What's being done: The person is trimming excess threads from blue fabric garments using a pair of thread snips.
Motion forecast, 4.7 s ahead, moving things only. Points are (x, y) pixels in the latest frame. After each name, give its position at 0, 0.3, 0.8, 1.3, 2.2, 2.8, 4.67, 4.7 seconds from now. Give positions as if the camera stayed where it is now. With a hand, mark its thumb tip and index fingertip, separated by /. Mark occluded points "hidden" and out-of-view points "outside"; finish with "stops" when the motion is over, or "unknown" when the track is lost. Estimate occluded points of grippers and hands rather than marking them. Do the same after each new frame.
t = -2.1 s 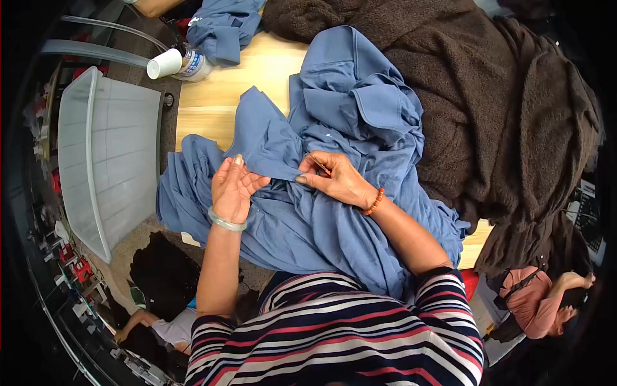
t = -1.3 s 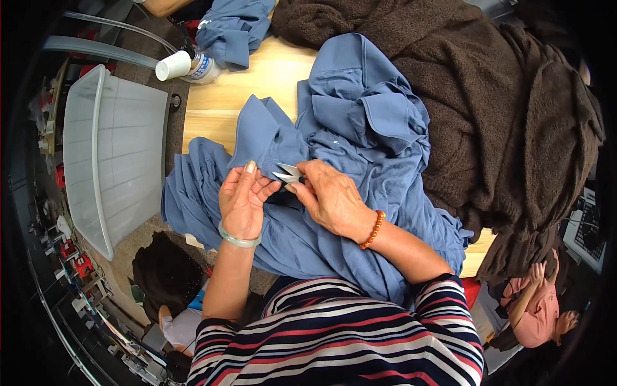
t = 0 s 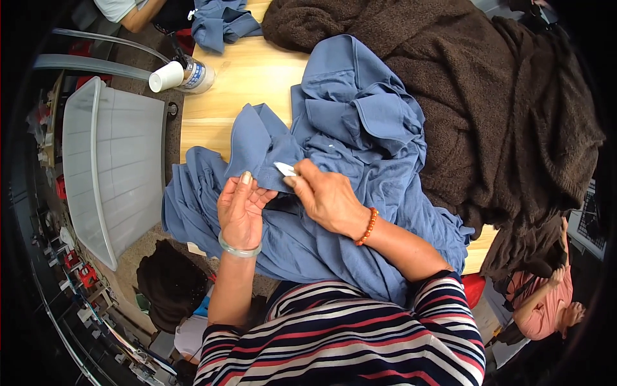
orange-handled thread snips: (290, 173) (282, 181) (293, 160) (289, 151) (306, 147) (309, 189) (314, 213) (313, 216)
left hand: (243, 177)/(246, 179) (245, 175)/(247, 177) (244, 165)/(249, 164) (289, 184)/(293, 182) (286, 189)/(291, 193) (287, 191)/(293, 188) (270, 186)/(274, 189) (272, 188)/(277, 191)
right hand: (289, 186)/(301, 179) (285, 192)/(299, 183) (281, 175)/(296, 177) (277, 171)/(296, 172) (297, 162)/(313, 157) (310, 200)/(325, 192) (326, 210)/(324, 200) (327, 211)/(323, 201)

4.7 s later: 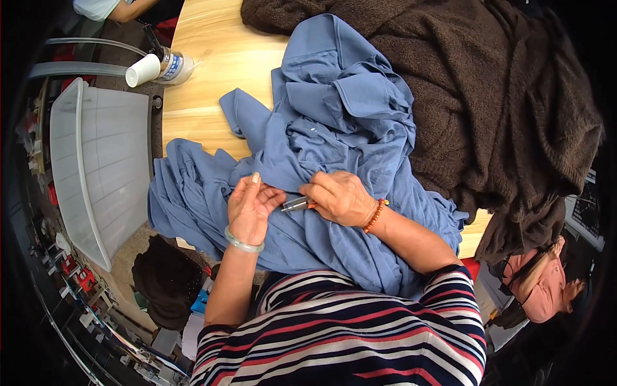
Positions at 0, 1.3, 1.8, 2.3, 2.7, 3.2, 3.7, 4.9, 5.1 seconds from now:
orange-handled thread snips: (299, 204) (307, 191) (304, 190) (311, 186) stops
left hand: (255, 176)/(260, 180) (285, 191)/(288, 188) (280, 187)/(285, 187) stops
right hand: (313, 198)/(309, 188) (312, 203)/(324, 190) stops

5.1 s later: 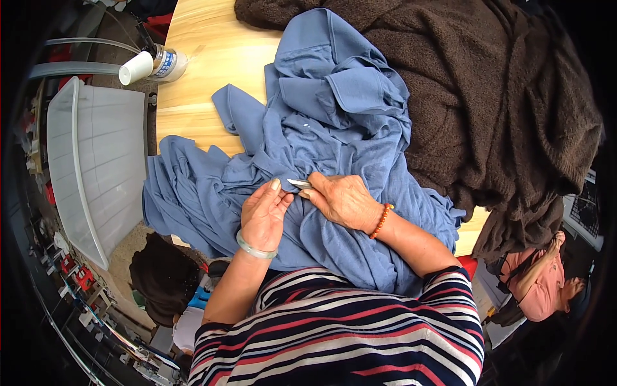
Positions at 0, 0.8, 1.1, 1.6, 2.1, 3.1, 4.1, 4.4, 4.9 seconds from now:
blue buttoned garment: (306, 167) (307, 160) (307, 159) (308, 159) (308, 158) (281, 172) (265, 198) (271, 198) (272, 193)
orange-handled thread snips: (303, 184) (291, 174) (285, 168) (286, 169) (292, 168) (288, 188) (235, 243) (249, 248) (234, 232)
left hand: (275, 184)/(278, 180) (266, 171)/(266, 167) (267, 173)/(268, 164) (268, 173)/(267, 165) (266, 172)/(265, 164) (214, 189)/(202, 181) (175, 229)/(179, 228) (186, 230)/(189, 229) (179, 235)/(183, 236)
right hand: (306, 195)/(321, 189) (293, 187)/(307, 177) (287, 181)/(303, 172) (288, 180)/(303, 174) (291, 179)/(307, 171) (282, 188)/(282, 189) (247, 240)/(242, 230) (257, 248)/(251, 240) (237, 237)/(232, 226)

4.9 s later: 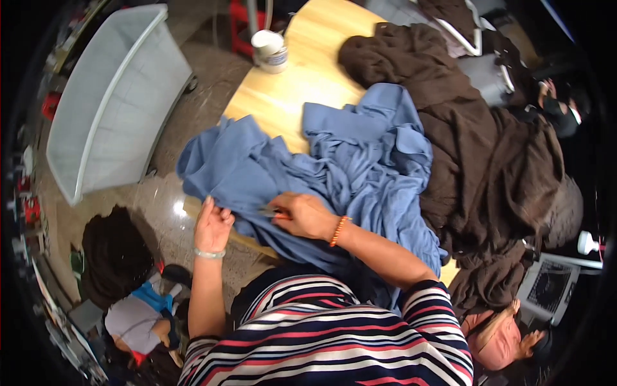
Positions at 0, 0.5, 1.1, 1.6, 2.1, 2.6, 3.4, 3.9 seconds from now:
orange-handled thread snips: (275, 213) (263, 220) (267, 239) (273, 246) (284, 220) (287, 218) (294, 213) (293, 212)
left hand: (207, 198)/(213, 200) (207, 196)/(213, 194) (248, 208)/(255, 215) (252, 217)/(259, 214) (252, 220)/(255, 210) (257, 221)/(260, 209) stops
right hand: (277, 219)/(275, 207) (272, 226)/(272, 213) (281, 234)/(275, 225) (286, 241)/(276, 230) (288, 233)/(292, 215) (289, 231)/(297, 219) (295, 225)/(303, 213) (295, 224)/(302, 215)

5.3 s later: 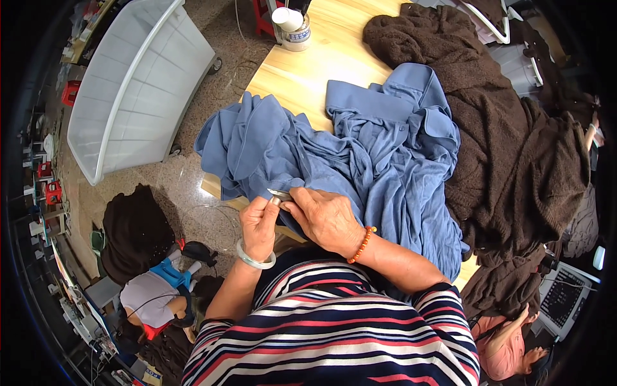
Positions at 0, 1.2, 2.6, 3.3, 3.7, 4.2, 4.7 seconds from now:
blue buttoned garment: (343, 172) (340, 171) (338, 170) (366, 161) (348, 168) (342, 173) (365, 164)
orange-handled thread snips: (284, 195) (289, 209) (269, 185) (285, 195) (319, 183) (357, 169) hidden
left hand: (275, 201)/(281, 198) (263, 174)/(273, 173) (258, 189)/(267, 186) (254, 156)/(257, 169) (348, 117)/(360, 101) (282, 165)/(277, 141) (267, 160)/(269, 155)
right hand: (288, 207)/(300, 201) (299, 215)/(299, 203) (275, 198)/(281, 185) (286, 202)/(285, 189) (409, 139)/(405, 129) (343, 167)/(334, 160) (316, 190)/(316, 181)

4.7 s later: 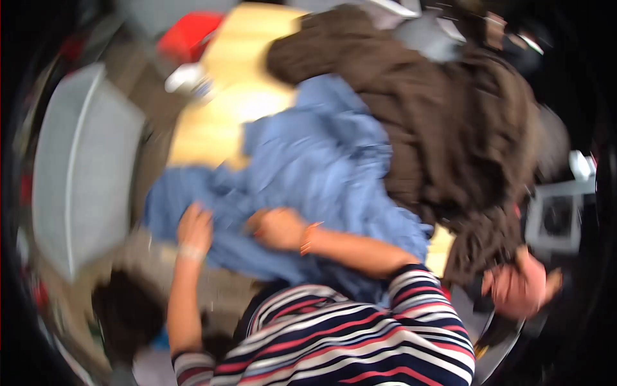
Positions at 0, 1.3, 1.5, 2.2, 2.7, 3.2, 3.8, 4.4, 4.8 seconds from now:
blue buttoned garment: (294, 193) (298, 194) (303, 201) (274, 214) stops
orange-handled thread snips: hidden (235, 272) (240, 273) (269, 252) (265, 255) (265, 253) (265, 256) (265, 247) (262, 253)
left hand: (208, 220)/(208, 216) (228, 256)/(227, 245) (227, 253)/(233, 252) (241, 261)/(241, 261) (243, 260)/(245, 258) (242, 260)/(245, 258) (243, 260)/(246, 257) (237, 260)/(241, 256) (238, 259)/(241, 258)
right hand: (259, 233)/(257, 225) (246, 267)/(244, 258) (253, 271)/(250, 262) (274, 264)/(274, 249) (271, 265)/(277, 256) (270, 262)/(279, 255) (269, 265)/(278, 257) (266, 259)/(267, 242) (265, 263)/(273, 254)

